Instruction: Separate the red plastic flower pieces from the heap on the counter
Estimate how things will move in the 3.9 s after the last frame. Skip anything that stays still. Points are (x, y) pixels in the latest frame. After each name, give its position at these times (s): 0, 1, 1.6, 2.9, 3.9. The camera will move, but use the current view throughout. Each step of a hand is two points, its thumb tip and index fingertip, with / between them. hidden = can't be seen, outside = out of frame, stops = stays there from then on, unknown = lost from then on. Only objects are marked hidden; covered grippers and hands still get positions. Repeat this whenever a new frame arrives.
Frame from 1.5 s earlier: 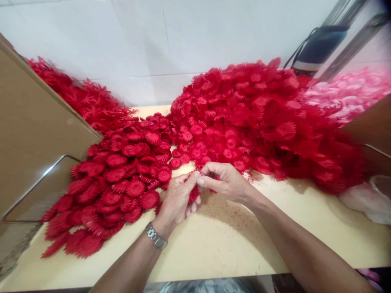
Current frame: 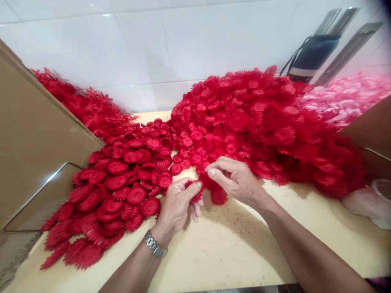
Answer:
left hand: (204, 182)/(200, 191) (200, 176)/(200, 190) (203, 180)/(200, 182) (196, 175)/(204, 201) (203, 179)/(202, 192)
right hand: (208, 172)/(206, 177) (198, 188)/(204, 192) (236, 148)/(232, 140) (217, 172)/(216, 179) (198, 186)/(203, 192)

